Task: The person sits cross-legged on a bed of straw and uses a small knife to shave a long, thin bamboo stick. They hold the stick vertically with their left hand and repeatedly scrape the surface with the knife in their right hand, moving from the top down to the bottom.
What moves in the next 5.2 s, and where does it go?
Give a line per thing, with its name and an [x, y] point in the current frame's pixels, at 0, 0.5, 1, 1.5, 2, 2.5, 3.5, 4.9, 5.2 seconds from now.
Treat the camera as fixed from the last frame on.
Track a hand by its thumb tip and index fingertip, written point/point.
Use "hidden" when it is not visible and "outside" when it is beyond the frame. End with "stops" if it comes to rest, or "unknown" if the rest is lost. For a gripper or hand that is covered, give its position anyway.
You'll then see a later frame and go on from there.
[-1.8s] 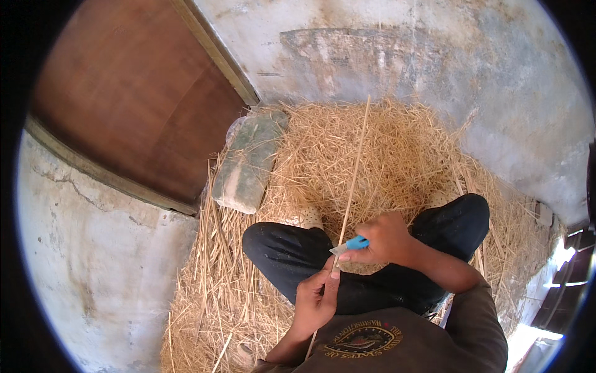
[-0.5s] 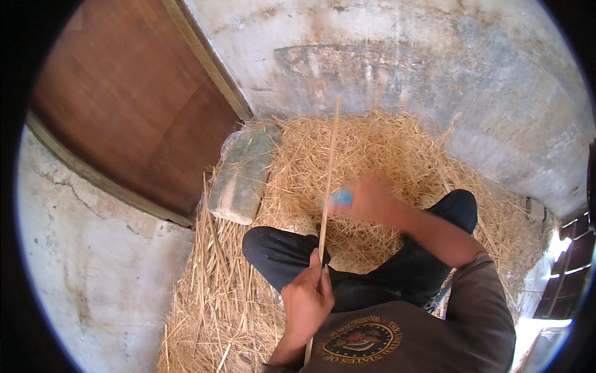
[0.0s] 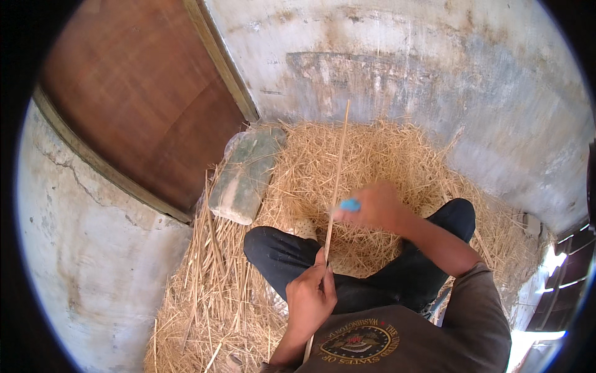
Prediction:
long thin bamboo strip: [330, 229] [332, 239] [335, 229] [355, 241] [343, 226] [332, 229] [348, 244] [326, 236] [318, 234]
blue utility knife: [351, 205] [357, 208] [359, 188] [394, 134] [359, 233] [347, 220] [391, 130] [340, 222] [332, 216]
left hand: [329, 268]/[328, 267] [330, 283]/[329, 281] [331, 277]/[330, 265] [342, 291]/[343, 280] [338, 259]/[344, 248] [334, 264]/[332, 255] [341, 284]/[342, 271] [327, 274]/[326, 263] [322, 268]/[322, 253]
right hand: [336, 219]/[363, 208] [343, 212]/[367, 202] [344, 200]/[371, 193] [380, 131]/[402, 146] [349, 238]/[373, 228] [335, 230]/[362, 217] [381, 127]/[404, 143] [326, 246]/[354, 227] [320, 234]/[349, 212]

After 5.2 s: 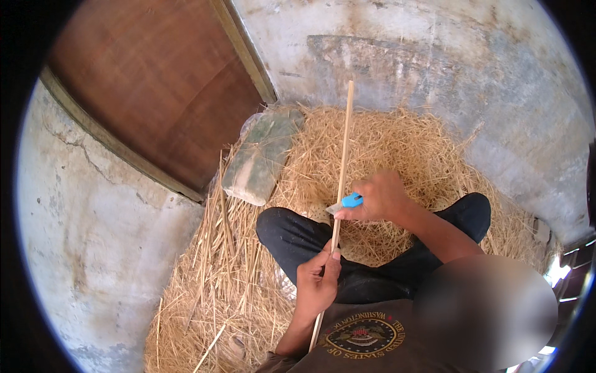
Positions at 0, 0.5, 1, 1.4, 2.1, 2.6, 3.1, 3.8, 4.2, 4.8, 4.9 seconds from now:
long thin bamboo strip: [337, 218] [332, 215] [335, 215] [368, 230] [366, 181] [375, 179] [375, 201] [381, 211] [365, 188] [395, 160] [397, 160]
blue utility knife: [352, 200] [349, 186] [354, 161] [428, 101] [377, 177] [381, 183] [394, 162] [421, 122] [406, 147] [404, 165] [408, 151]
left hand: [338, 254]/[339, 238] [332, 254]/[334, 238] [335, 260]/[337, 244] [349, 281]/[355, 268] [363, 220]/[362, 225] [374, 215]/[370, 199] [370, 236]/[369, 227] [367, 271]/[370, 261] [357, 209]/[367, 218] [385, 181]/[396, 192] [387, 183]/[397, 195]
right hand: [339, 218]/[369, 198] [337, 207]/[368, 181] [342, 176]/[372, 158] [410, 99]/[426, 121] [367, 188]/[391, 178] [371, 199]/[392, 179] [379, 176]/[398, 178] [413, 118]/[431, 135] [396, 148]/[417, 160] [394, 176]/[414, 169] [397, 160]/[418, 159]

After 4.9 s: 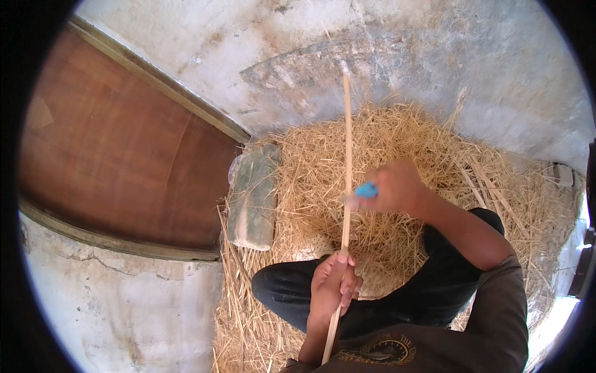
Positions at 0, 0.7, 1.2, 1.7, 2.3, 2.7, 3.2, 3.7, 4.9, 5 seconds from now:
long thin bamboo strip: [346, 218] [361, 231] [336, 236] [338, 226] [344, 232] [360, 240] [330, 242] [331, 227] [402, 250] [367, 250]
blue utility knife: [366, 190] [387, 130] [378, 172] [354, 232] [362, 189] [386, 131] [385, 144] [350, 225] [420, 104] [418, 102]
left hand: [338, 252]/[353, 261] [346, 285]/[360, 293] [336, 273]/[346, 277] [338, 264]/[348, 266] [340, 279]/[351, 281] [350, 298]/[359, 301] [329, 288]/[340, 291] [326, 265]/[339, 274] [358, 325]/[366, 328] [349, 312]/[358, 314]
right hand: [352, 210]/[384, 192] [371, 145]/[402, 137] [360, 178]/[394, 179] [344, 255]/[370, 222] [349, 216]/[380, 191] [368, 147]/[399, 137] [365, 149]/[400, 157] [339, 241]/[369, 218] [400, 99]/[424, 118] [400, 101]/[424, 122]

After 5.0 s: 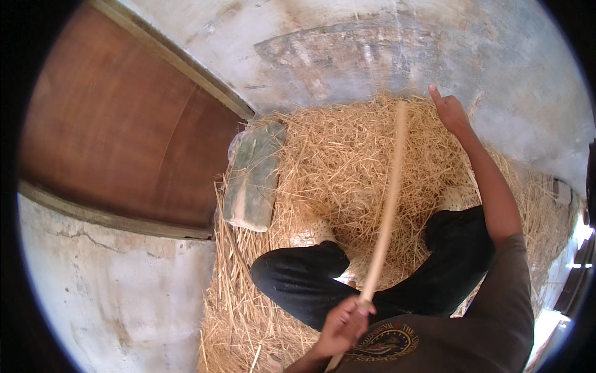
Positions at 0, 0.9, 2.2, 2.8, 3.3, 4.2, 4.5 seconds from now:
long thin bamboo strip: [383, 241] [361, 223] [341, 218] [352, 220] [353, 225] [346, 226] [353, 218]
blue utility knife: [441, 98] [383, 155] [368, 207] [374, 179] [369, 211] [401, 146] [373, 194]
left hand: [362, 305]/[369, 307] [356, 272]/[361, 272] [330, 263]/[344, 271] [343, 264]/[357, 270] [342, 273]/[356, 280] [341, 277]/[352, 278] [347, 268]/[358, 271]
right hand: [423, 94]/[443, 119] [361, 185]/[395, 174] [361, 216]/[393, 202] [357, 197]/[390, 186] [358, 231]/[388, 212] [378, 148]/[409, 160] [356, 223]/[388, 205]

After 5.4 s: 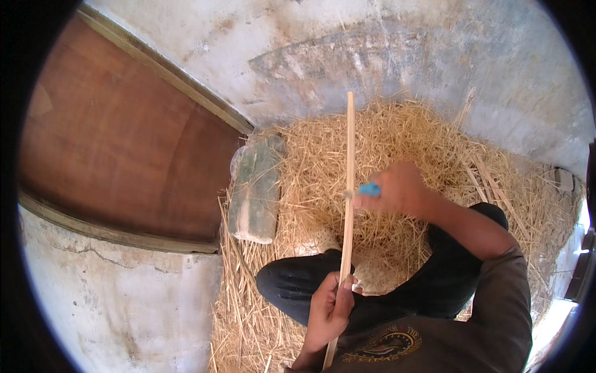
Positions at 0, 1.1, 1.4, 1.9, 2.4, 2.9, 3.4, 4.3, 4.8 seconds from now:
long thin bamboo strip: [348, 231] [340, 237] [342, 225] [353, 231] [369, 243] [345, 235] [349, 233] [389, 249] [343, 228]
blue utility knife: [369, 190] [413, 124] [362, 219] [370, 198] [394, 132] [373, 221] [366, 225] [418, 101] [360, 237]
left hand: [350, 279]/[357, 280] [336, 294]/[346, 296] [333, 275]/[348, 281] [343, 279]/[358, 285] [358, 295]/[368, 299] [338, 287]/[352, 286] [336, 271]/[345, 284] [359, 314]/[368, 326] [332, 272]/[346, 283]
right hand: [354, 214]/[386, 198] [393, 120]/[419, 137] [350, 242]/[381, 218] [354, 218]/[386, 201] [378, 137]/[407, 139] [362, 239]/[388, 219] [353, 250]/[384, 223] [399, 98]/[425, 117] [349, 261]/[376, 232]

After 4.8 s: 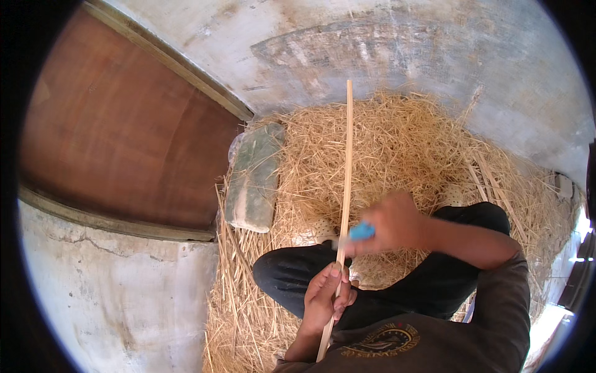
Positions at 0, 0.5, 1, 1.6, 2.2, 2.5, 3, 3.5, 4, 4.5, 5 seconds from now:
long thin bamboo strip: [345, 221] [350, 228] [348, 228] [356, 229] [356, 232] [361, 234] [348, 228] [354, 224] [358, 228] [375, 246] [339, 233]
blue utility knife: [361, 231] [366, 213] [364, 233] [383, 161] [384, 154] [389, 146] [400, 144] [370, 210] [376, 195] [409, 131] [370, 224]
left hand: [331, 267]/[345, 278] [336, 269]/[350, 281] [339, 272]/[351, 282] [347, 277]/[356, 287] [345, 280]/[355, 290] [349, 289]/[358, 298] [344, 279]/[355, 281] [352, 272]/[360, 273] [357, 282]/[364, 283] [361, 311]/[364, 312] [338, 285]/[339, 264]
right hand: [349, 256]/[378, 226] [350, 235]/[386, 217] [351, 246]/[383, 224] [355, 208]/[383, 197] [362, 175]/[391, 170] [369, 159]/[398, 156] [377, 150]/[402, 156] [357, 232]/[388, 210] [362, 212]/[392, 198] [391, 133]/[420, 141] [357, 245]/[390, 224]

